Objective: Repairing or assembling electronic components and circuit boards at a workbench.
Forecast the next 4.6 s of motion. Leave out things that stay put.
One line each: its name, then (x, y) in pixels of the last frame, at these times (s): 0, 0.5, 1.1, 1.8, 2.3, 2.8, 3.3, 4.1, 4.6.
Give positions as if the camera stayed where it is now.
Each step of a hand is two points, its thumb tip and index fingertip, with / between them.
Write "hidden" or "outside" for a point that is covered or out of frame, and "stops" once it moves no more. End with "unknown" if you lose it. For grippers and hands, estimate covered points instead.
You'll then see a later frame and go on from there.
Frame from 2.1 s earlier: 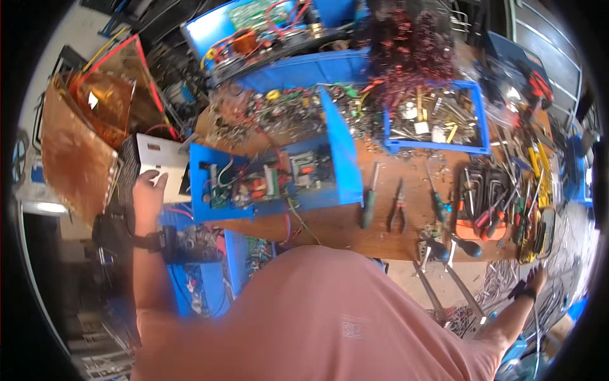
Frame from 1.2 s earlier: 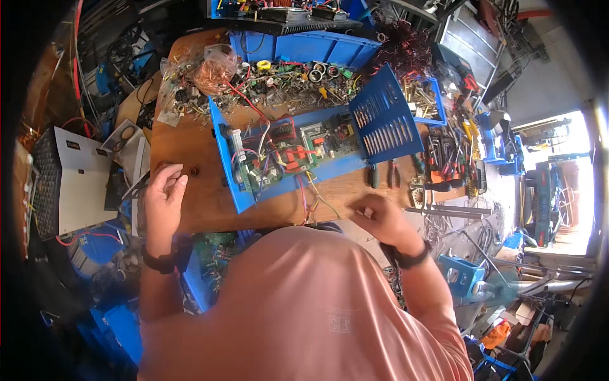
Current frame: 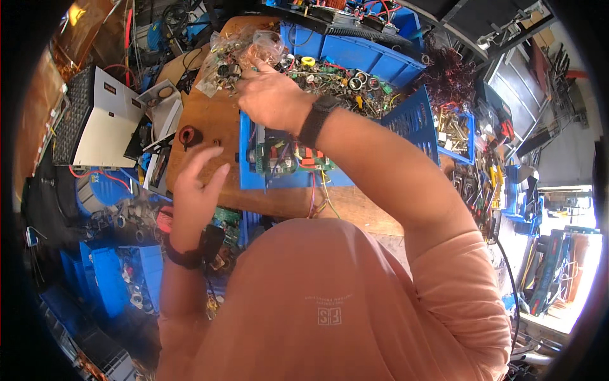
blue metal inverter chassis: (328, 162) (330, 162) (331, 162) (328, 161) (325, 154) (325, 154) (325, 150) (330, 146) (330, 146)
green circuit board with red wire: (290, 154) (290, 154) (301, 152) (295, 156) (301, 153) (308, 155) (308, 161) (329, 156) (328, 152)
left hand: (226, 172)/(219, 154) (257, 150)/(262, 123) (254, 135)/(263, 108) (253, 134)/(263, 109) (252, 134)/(263, 111) (252, 134)/(262, 110) (254, 134)/(263, 109) (321, 157)/(322, 154) (314, 157)/(316, 156)
right hand: (256, 108)/(255, 106) (264, 113)/(259, 101) (333, 166)/(329, 130) (314, 168)/(308, 134) (333, 163)/(325, 134) (351, 164)/(344, 147) (344, 172)/(343, 164) (340, 177)/(341, 165) (341, 169)/(344, 157)

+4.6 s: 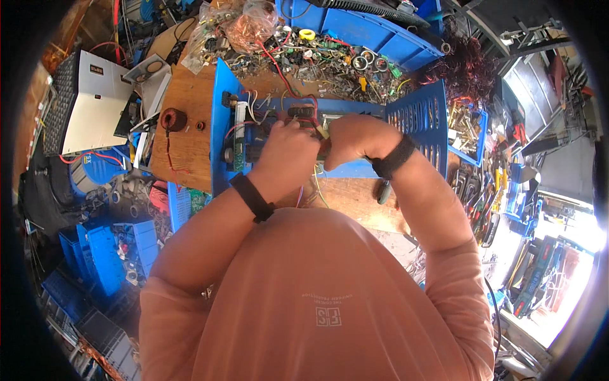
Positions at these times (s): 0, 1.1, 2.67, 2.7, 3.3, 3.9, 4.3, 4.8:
green circuit board with red wire: (321, 143) (313, 130) (371, 89) (372, 89) (375, 101) (367, 106) (417, 95) (419, 105)
beige insulating sheet: hidden hidden hidden hidden (310, 107) (324, 108) (338, 104) (206, 92)
left hand: (303, 152)/(306, 150) (318, 150)/(317, 148) (309, 99)/(323, 87) (310, 100)/(324, 89) (319, 107)/(332, 102) (313, 106)/(325, 97) (291, 102)/(302, 87) (149, 129)/(159, 112)
right hand: (333, 167)/(338, 150) (327, 153)/(325, 118) (377, 141)/(430, 96) (377, 142)/(431, 97) (369, 153)/(423, 108) (359, 166)/(392, 112) (413, 158)/(396, 111) (427, 166)/(402, 117)

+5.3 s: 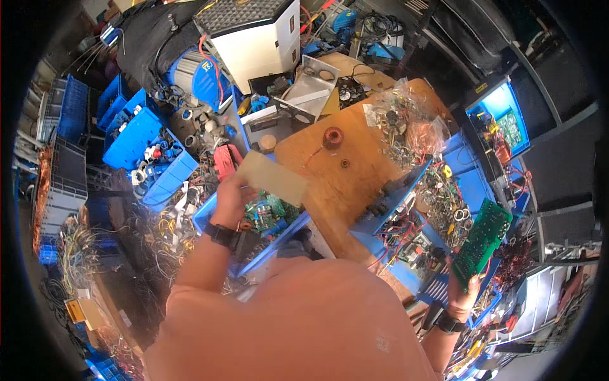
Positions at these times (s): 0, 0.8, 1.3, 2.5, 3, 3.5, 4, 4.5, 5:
green circuit board with red wire: (481, 242) (478, 277) (468, 267) (440, 251) (433, 245) (438, 253) (434, 249) (429, 242) (267, 149)
beige insulating sheet: (273, 178) (303, 88) stops
left hand: (245, 175)/(251, 172) (289, 121)/(293, 121) (361, 135)/(366, 129) (443, 235)/(445, 241) (440, 234)/(446, 229) (440, 237)/(446, 234) (433, 241)/(442, 231) (419, 242)/(434, 224) (239, 166)/(243, 152)
right hand: (475, 280)/(473, 247) (459, 318)/(468, 286) (463, 306)/(461, 274) (440, 288)/(474, 273) (438, 296)/(490, 274) (445, 301)/(447, 284) (438, 296)/(442, 281) (436, 289)/(440, 274) (425, 276)/(428, 257)

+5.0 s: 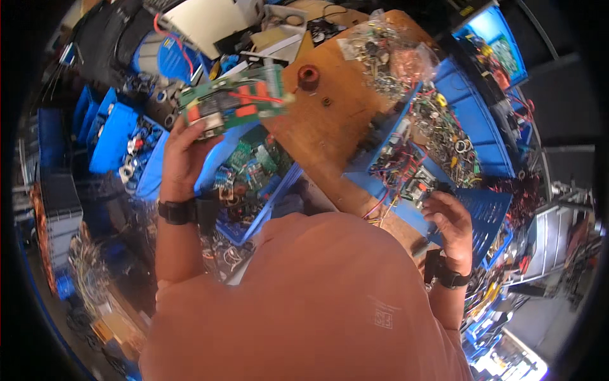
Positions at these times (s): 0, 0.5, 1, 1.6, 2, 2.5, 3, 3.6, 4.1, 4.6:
green circuit board with red wire: (233, 101) (234, 210) (237, 190) (259, 158) (258, 161) (263, 166) stops
left hand: (202, 125)/(205, 109) (221, 215)/(221, 214) (230, 209)/(230, 206) (258, 180)/(252, 177) (261, 186)/(256, 185) (251, 188)/(250, 184) (279, 127)/(275, 123) (369, 127)/(368, 107) (375, 120)/(365, 102) (381, 137)/(367, 107)
right hand: (433, 216)/(434, 193) (424, 180)/(423, 161) (432, 199)/(434, 183) (438, 241)/(440, 227) (435, 241)/(437, 229) (427, 238)/(431, 225) (408, 230)/(411, 219) (406, 236)/(409, 227) (403, 235)/(405, 227) (392, 163)/(395, 156)

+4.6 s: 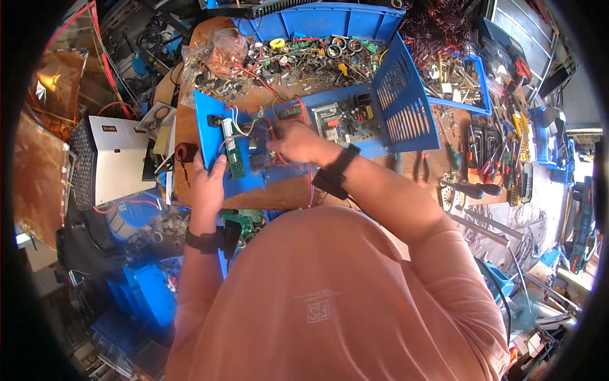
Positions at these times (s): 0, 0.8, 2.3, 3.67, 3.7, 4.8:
dark green-handled screwdriver: (398, 164) hidden hidden (396, 166) (396, 165) (433, 210)
left hand: (223, 156)/(203, 146) (214, 156)/(205, 149) (212, 158)/(205, 153) (172, 172)/(172, 163) (170, 173)/(171, 164) (207, 159)/(201, 144)
right hand: (269, 148)/(274, 136) (275, 116)/(276, 115) (343, 185)/(333, 152) (389, 179)/(404, 171) (389, 178)/(405, 171) (442, 218)/(450, 213)

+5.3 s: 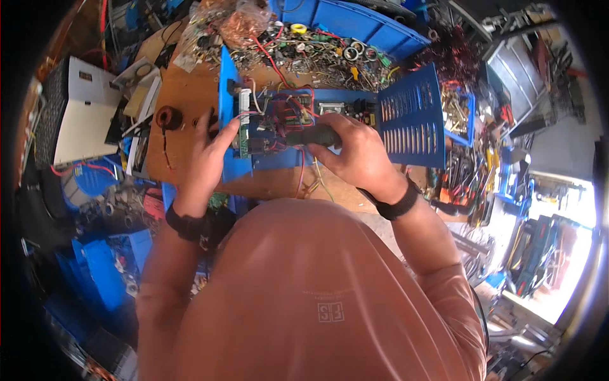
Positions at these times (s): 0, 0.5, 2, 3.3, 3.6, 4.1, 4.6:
blue metal inverter chassis: (319, 122) (320, 128) (327, 127) (296, 115) (324, 123) (333, 123) (329, 126)
dark green-handled screwdriver: (306, 137) (289, 124) (278, 120) hidden hidden (255, 122) (258, 125)
left hand: (234, 119)/(219, 107) (239, 125)/(231, 116) (242, 125)/(235, 120) (208, 129)/(201, 119) (233, 129)/(235, 131) (238, 130)/(229, 104) (237, 130)/(226, 103)
right hand: (315, 147)/(322, 120) (289, 136)/(296, 114) (281, 132)/(290, 116) (230, 133)/(231, 129) (251, 139)/(255, 136) (263, 138)/(268, 122) (266, 137)/(269, 123)

